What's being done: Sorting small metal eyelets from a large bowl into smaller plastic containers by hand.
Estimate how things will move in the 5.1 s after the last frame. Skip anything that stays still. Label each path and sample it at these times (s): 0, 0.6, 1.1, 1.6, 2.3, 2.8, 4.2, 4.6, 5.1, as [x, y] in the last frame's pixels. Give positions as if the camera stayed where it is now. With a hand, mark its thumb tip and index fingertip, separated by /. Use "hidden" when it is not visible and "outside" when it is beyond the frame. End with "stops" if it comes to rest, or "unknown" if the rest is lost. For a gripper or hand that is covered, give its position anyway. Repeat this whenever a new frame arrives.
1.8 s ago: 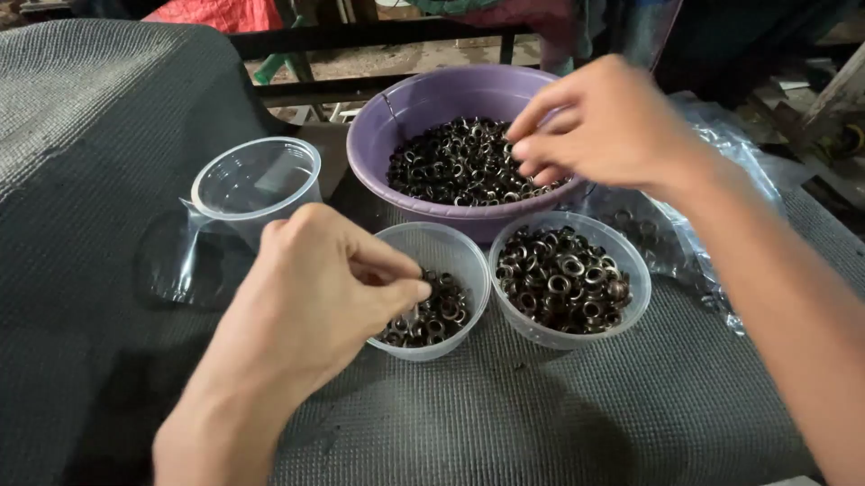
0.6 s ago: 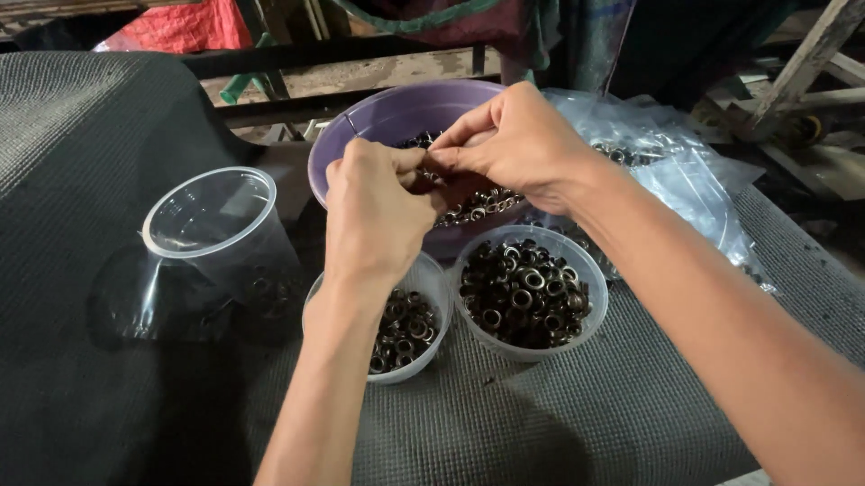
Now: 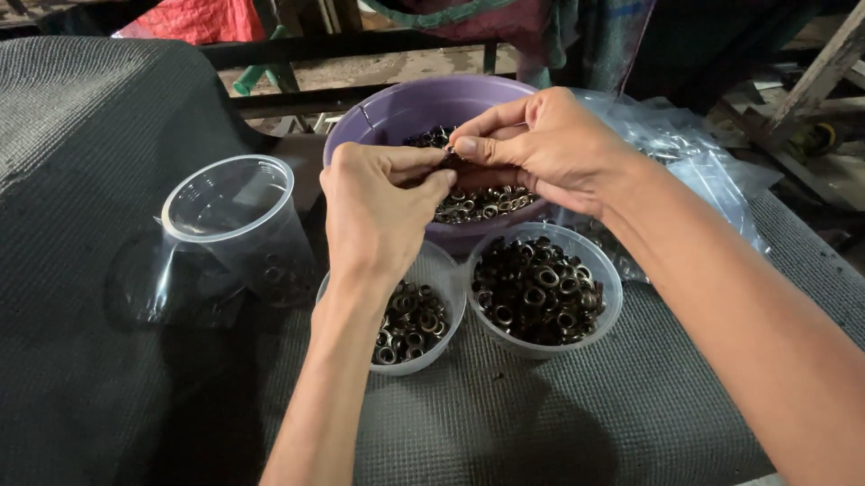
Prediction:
left hand: [454, 172]/[455, 153] [453, 166]/[454, 148] [445, 165]/[451, 147] [435, 170]/[445, 170] [450, 165]/[457, 147] [433, 156]/[431, 133] [379, 184]/[372, 197] [412, 206]/[416, 180] [462, 171]/[458, 124]
right hand: [454, 152]/[452, 145] [474, 151]/[456, 130] [469, 149]/[454, 131] [462, 152]/[455, 136] [452, 154]/[453, 134] [462, 146]/[457, 120] [462, 205]/[446, 199] [456, 204]/[446, 204] [470, 154]/[460, 133]

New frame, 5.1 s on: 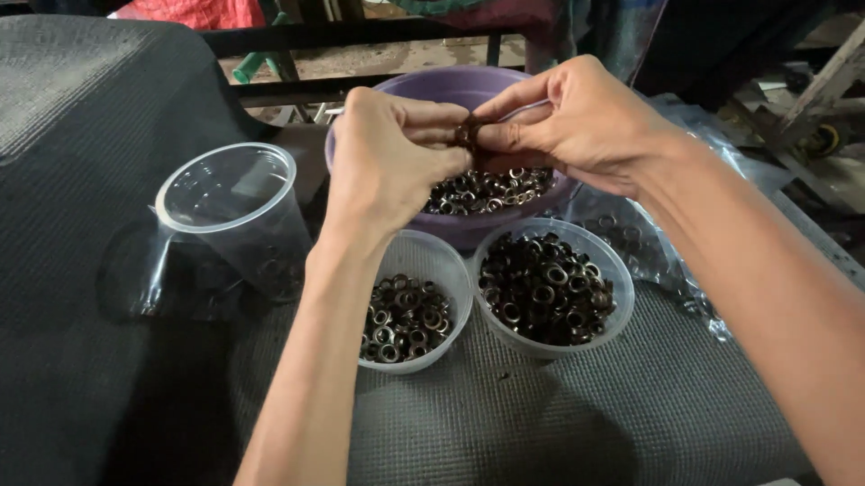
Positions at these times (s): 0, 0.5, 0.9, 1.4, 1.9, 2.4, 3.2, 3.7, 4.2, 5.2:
small cluster of dark metal eyelets: [468, 134] [479, 139] [476, 136] [439, 135] hidden hidden hidden hidden hidden hidden
left hand: [472, 162]/[468, 113] [469, 143]/[473, 140] [437, 138]/[453, 150] [426, 129]/[439, 132] [216, 122]/[197, 110] [268, 115]/[254, 99] [413, 175]/[439, 174] [466, 132]/[463, 125] [456, 122]/[466, 117] [200, 143]/[186, 156]
right hand: [479, 144]/[469, 123] [484, 143]/[470, 126] [482, 137]/[469, 120] [473, 184]/[454, 155] [463, 171]/[458, 160] [469, 196]/[460, 181] [469, 220]/[467, 216] [471, 122]/[464, 118] [484, 113]/[471, 105] [466, 157]/[466, 109]

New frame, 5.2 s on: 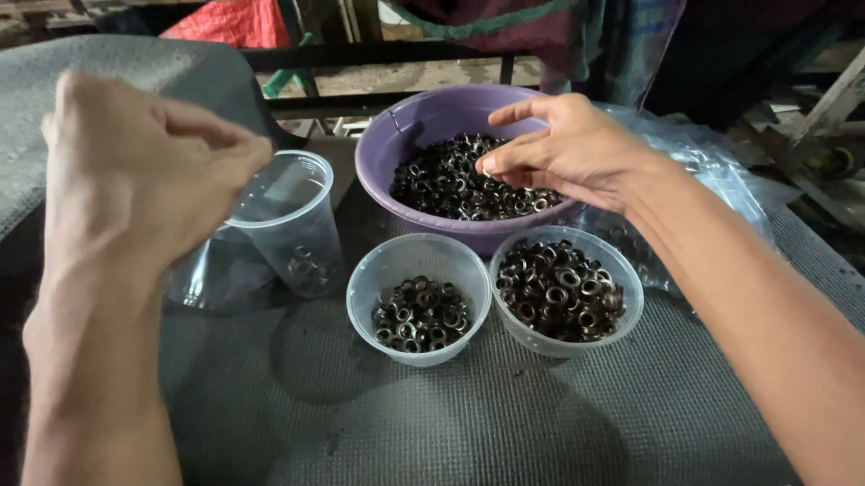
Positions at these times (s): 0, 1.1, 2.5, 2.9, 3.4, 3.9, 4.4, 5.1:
small cluster of dark metal eyelets: hidden hidden [499, 140] [493, 140] [463, 136] [472, 131] [468, 124] hidden
left hand: [257, 150]/[245, 160] [405, 128]/[408, 133] [486, 144]/[480, 130] [472, 133]/[467, 124] [459, 130]/[456, 131] [466, 132]/[463, 134] [468, 111]/[464, 109] [289, 193]/[285, 200]
right hand: [487, 167]/[486, 125] [469, 221]/[459, 208] [489, 136]/[489, 138] [495, 121]/[497, 129] [466, 132]/[462, 135] [473, 127]/[470, 131] [460, 108]/[454, 117] [468, 226]/[450, 202]

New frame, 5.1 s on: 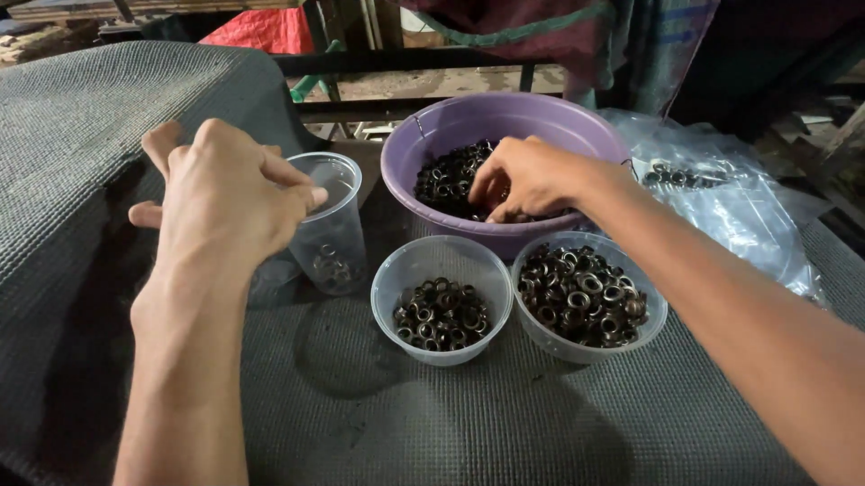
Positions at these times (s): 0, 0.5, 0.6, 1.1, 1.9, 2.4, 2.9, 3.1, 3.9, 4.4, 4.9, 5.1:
small cluster of dark metal eyelets: hidden hidden hidden [506, 159] [513, 150] [511, 149] [509, 153] [509, 156] [495, 151] [494, 145] hidden hidden
left hand: [321, 191]/[316, 198] [450, 146]/[447, 136] [466, 164]/[471, 178] [499, 183]/[497, 148] [496, 166]/[504, 146] [489, 165]/[502, 139] [500, 153]/[498, 140] [506, 152]/[503, 137] [495, 146]/[491, 144] [499, 144]/[479, 125] [312, 177]/[298, 172] [318, 164]/[307, 154]
right hand: [490, 229]/[472, 206] [505, 223]/[502, 229] [504, 223]/[504, 228] [509, 154]/[501, 151] [520, 145]/[515, 138] [525, 142]/[520, 135] [521, 152]/[514, 137] [523, 153]/[520, 136] [519, 159]/[523, 121] [518, 123]/[524, 101] [519, 140]/[515, 124] [513, 204]/[505, 194]

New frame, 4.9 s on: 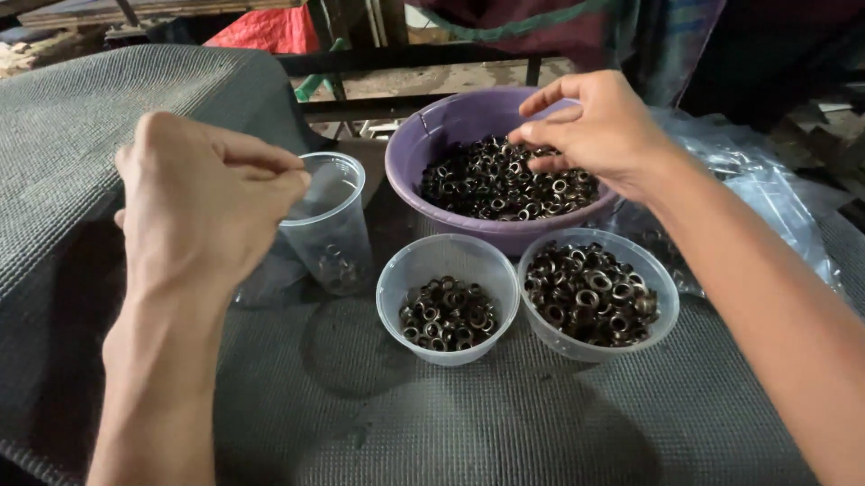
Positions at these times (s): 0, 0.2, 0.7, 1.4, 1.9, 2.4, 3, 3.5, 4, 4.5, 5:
small cluster of dark metal eyelets: hidden hidden hidden hidden [501, 161] [504, 152] [537, 135] hidden hidden hidden hidden
left hand: [315, 179]/[301, 174] [321, 165]/[309, 156] [457, 161]/[471, 154] [484, 190]/[500, 179] [491, 171]/[499, 152] [503, 162]/[491, 153] [504, 143]/[500, 135] [507, 129]/[495, 112] [252, 182]/[265, 184] [343, 174]/[346, 176] [321, 176]/[335, 201]
right hand: [525, 136]/[521, 120] [520, 202]/[511, 191] [554, 224]/[544, 219] [500, 202]/[489, 200] [508, 165]/[505, 164] [519, 152]/[507, 148] [539, 136]/[538, 130] [512, 117]/[495, 108] [507, 190]/[501, 182] [487, 221]/[475, 223] [506, 230]/[507, 205]

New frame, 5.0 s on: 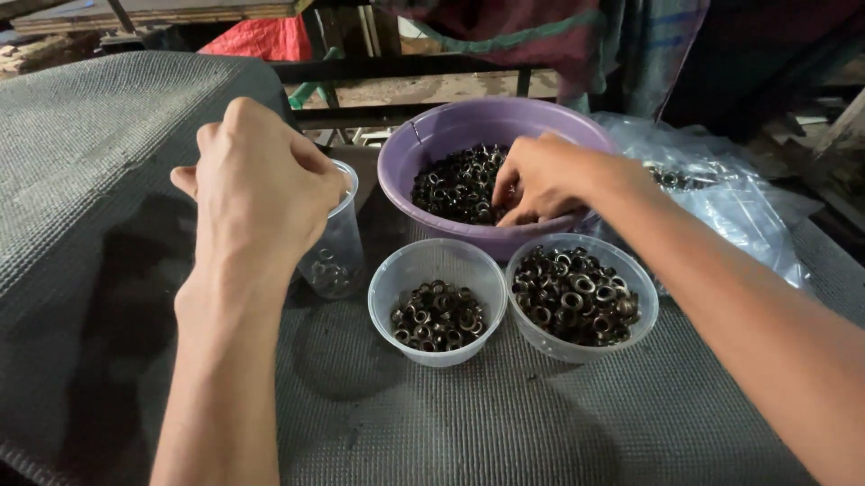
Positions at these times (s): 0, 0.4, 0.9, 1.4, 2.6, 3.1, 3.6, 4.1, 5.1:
left hand: [314, 181]/[329, 205] [464, 131]/[469, 133] [497, 172]/[504, 152] [493, 159]/[494, 166] [312, 192]/[314, 188] [451, 174]/[470, 164] [501, 191]/[488, 160] [473, 182]/[486, 173] [451, 208]/[439, 166]
right hand: [495, 236]/[496, 211] [494, 210]/[491, 205] [498, 164]/[500, 155] [512, 167]/[497, 155] [507, 219]/[502, 208] [491, 221]/[483, 218] [509, 167]/[501, 154] [504, 170]/[501, 155] [475, 204]/[474, 202]

